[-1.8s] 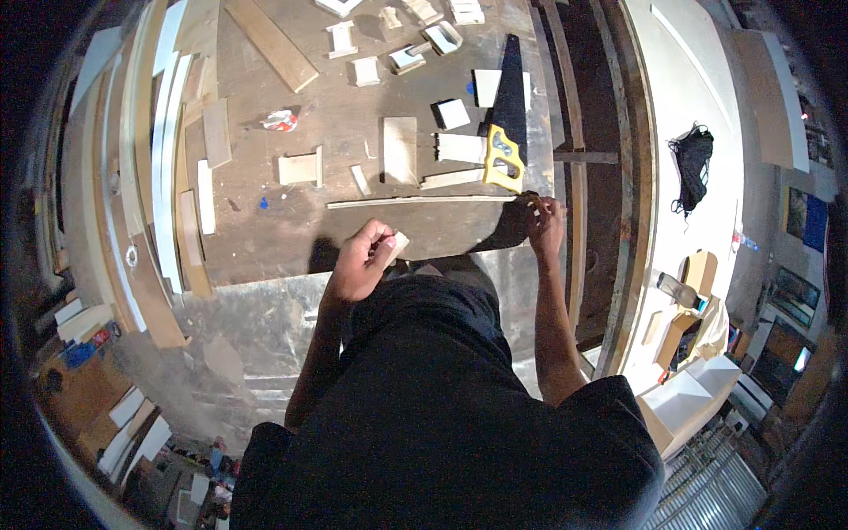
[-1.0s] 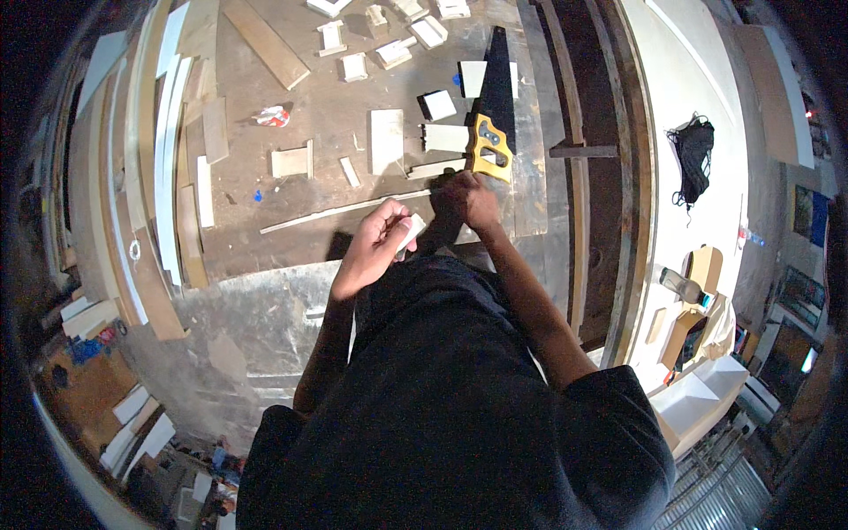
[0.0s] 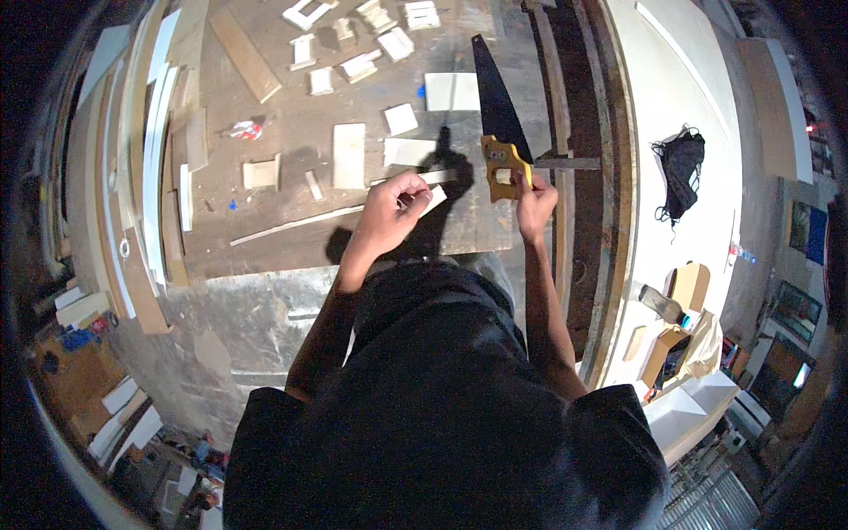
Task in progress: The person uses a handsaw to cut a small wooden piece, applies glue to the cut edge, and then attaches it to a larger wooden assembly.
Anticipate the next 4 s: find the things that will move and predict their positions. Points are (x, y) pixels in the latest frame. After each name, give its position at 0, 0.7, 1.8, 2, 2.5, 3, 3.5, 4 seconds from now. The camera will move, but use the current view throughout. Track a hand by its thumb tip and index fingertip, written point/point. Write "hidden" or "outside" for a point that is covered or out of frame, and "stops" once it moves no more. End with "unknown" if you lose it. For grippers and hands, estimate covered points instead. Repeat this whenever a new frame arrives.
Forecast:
handsaw with yellow handle: (501, 129) (573, 195) (573, 197) (577, 213) (547, 187) (542, 181) (567, 187) (579, 206)
small pale wooden block: (432, 199) (495, 170) hidden hidden hidden hidden hidden hidden
left hand: (428, 196)/(424, 194) (492, 167)/(495, 165) (507, 183)/(517, 161) (517, 179)/(515, 170) (554, 222)/(532, 236) (534, 219)/(526, 233) (488, 205)/(479, 201) (438, 170)/(436, 160)
right hand: (520, 174)/(516, 178) (614, 227)/(595, 232) (594, 224)/(580, 220) (591, 235)/(582, 229) (532, 241)/(541, 219) (533, 241)/(565, 217) (592, 224)/(576, 235) (593, 226)/(583, 240)

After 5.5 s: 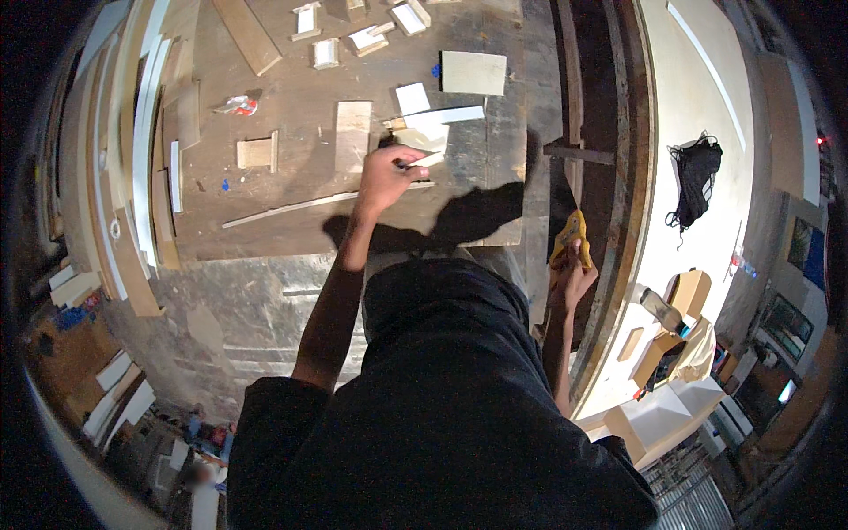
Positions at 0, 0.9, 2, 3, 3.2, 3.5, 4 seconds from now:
handsaw with yellow handle: (570, 219) (583, 226) (601, 222) (550, 225) (549, 224) (549, 223) (555, 220)
long thin wooden strip: (327, 199) (327, 199) (411, 194) (404, 190) (403, 189) stops
small pale wooden block: (425, 160) (442, 167) (425, 158) stops
left hand: (422, 169)/(416, 154) (432, 178)/(428, 165) (495, 192)/(497, 184) (487, 181)/(491, 174) (486, 180)/(487, 170) (486, 179)/(485, 168) (489, 179)/(493, 172)
right hand: (578, 241)/(566, 250) (590, 241)/(579, 250) (603, 246)/(593, 257) (548, 278)/(548, 275) (544, 278)/(546, 278) (546, 276)/(544, 270) (554, 266)/(550, 270)

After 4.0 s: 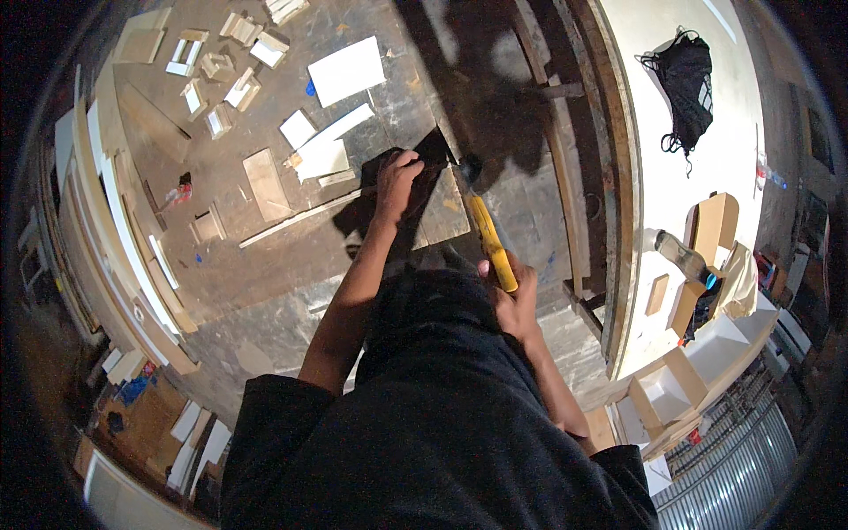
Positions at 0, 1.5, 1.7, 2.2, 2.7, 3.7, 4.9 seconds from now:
handsaw with yellow handle: (477, 205) (477, 189) (476, 184) (471, 174) (476, 186) (465, 191) (465, 176)
left hand: (418, 170)/(422, 159) (434, 135)/(414, 114) (431, 135)/(413, 114) (430, 137)/(413, 116) (432, 130)/(414, 116) (420, 132)/(415, 117) (424, 133)/(415, 116)
right hand: (483, 265)/(488, 266) (484, 243)/(485, 240) (489, 236)/(489, 232) (485, 229)/(484, 221) (481, 239)/(484, 239) (472, 244)/(475, 249) (470, 226)/(472, 224)

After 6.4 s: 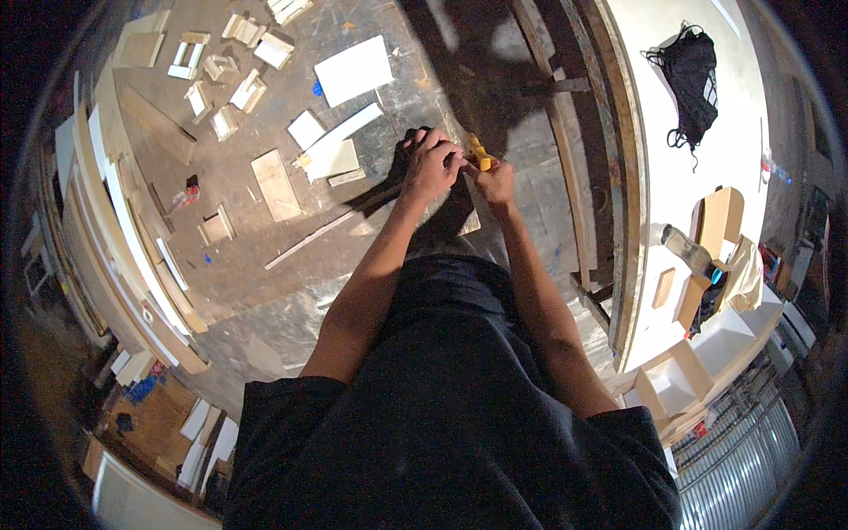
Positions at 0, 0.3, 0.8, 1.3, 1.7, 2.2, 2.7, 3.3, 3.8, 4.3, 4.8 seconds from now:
handsaw with yellow handle: (476, 146) (471, 141) (483, 141) (491, 149) (501, 156) (512, 162) (521, 158) (495, 156) (488, 163) (524, 180) (501, 197)
long thin wooden strip: (360, 209) (362, 210) (378, 220) (378, 219) (387, 207) (417, 231) (412, 229) (388, 219) (378, 226) stops
left hand: (459, 156)/(456, 154) (461, 153)/(455, 151) (463, 151)/(456, 153) (438, 121)/(429, 127) (394, 91)/(397, 97) (251, 90)/(261, 84) (230, 106)/(239, 96) (395, 189)/(393, 168) (446, 198)/(441, 183) (453, 188)/(451, 179) (429, 184)/(431, 180)
right hand: (462, 162)/(465, 161) (468, 161)/(465, 161) (481, 164)/(478, 164) (488, 171)/(485, 171) (501, 178)/(498, 181) (518, 186)/(515, 187) (525, 174)/(518, 180) (498, 168)/(492, 174) (491, 178)/(485, 181) (529, 198)/(527, 209) (505, 244)/(505, 241)

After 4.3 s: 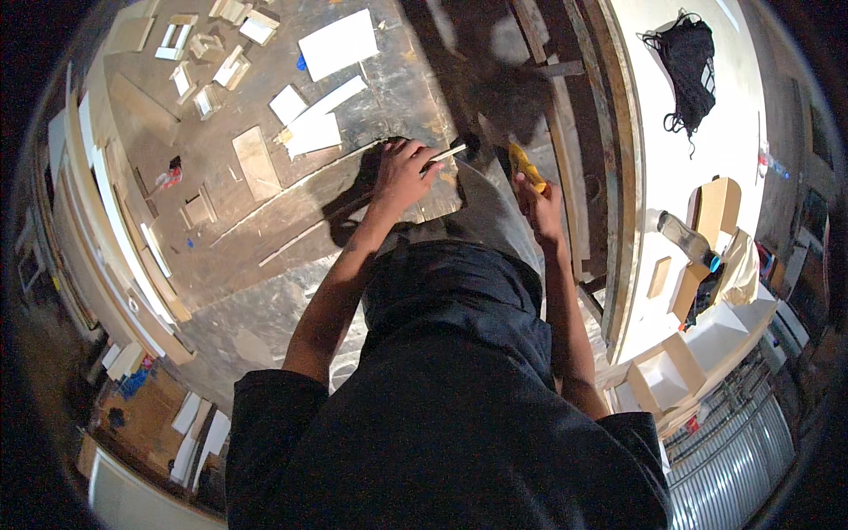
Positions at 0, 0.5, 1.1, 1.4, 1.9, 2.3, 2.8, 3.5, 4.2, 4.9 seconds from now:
handsaw with yellow handle: (517, 156) (491, 169) (475, 181) (468, 181) (474, 175) (471, 164) (471, 168) (479, 172) (488, 128) (453, 139)
long thin wooden strip: (360, 201) (357, 200) (351, 192) (344, 193) (349, 190) (346, 191) (350, 191) (351, 189) (355, 184) (348, 193)
left hand: (441, 164)/(439, 154) (416, 161)/(419, 156) (419, 157)/(422, 150) (419, 155)/(419, 144) (432, 123)/(424, 103) stops
right hand: (521, 175)/(519, 187) (495, 218)/(495, 216) (483, 254)/(485, 238) (476, 250)/(483, 240) (475, 234)/(484, 234) (475, 225)/(482, 226) (477, 227)/(481, 218) (484, 225)/(485, 232) (469, 147)/(475, 144) (459, 156)/(459, 147)

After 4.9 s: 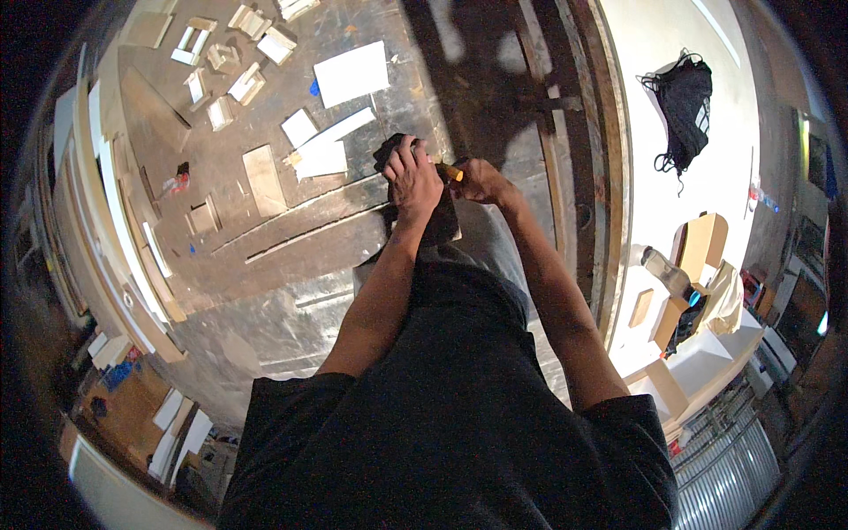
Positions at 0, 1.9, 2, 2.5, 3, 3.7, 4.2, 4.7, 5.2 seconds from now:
handsaw with yellow handle: (452, 172) (434, 222) (433, 229) (367, 266) (384, 228) (419, 184) (409, 185) stops
tiny wooden piece: hidden (425, 251) (416, 250) (266, 306) (226, 376) (220, 368) (177, 337) (201, 296) (189, 286)
left hand: (429, 160)/(422, 142) (423, 249)/(422, 244) (413, 250)/(413, 245) (251, 300)/(256, 287) (221, 377)/(221, 367) (221, 372)/(210, 364) (176, 337)/(169, 325) (196, 306)/(195, 295) (189, 295)/(190, 284)
right hand: (456, 189)/(457, 180) (433, 267)/(446, 260) (435, 273)/(446, 267) (475, 317)/(456, 316) (470, 255)/(456, 258) (466, 224)/(477, 226) (484, 241)/(484, 255) (210, 292)/(206, 285) (193, 286)/(187, 284)

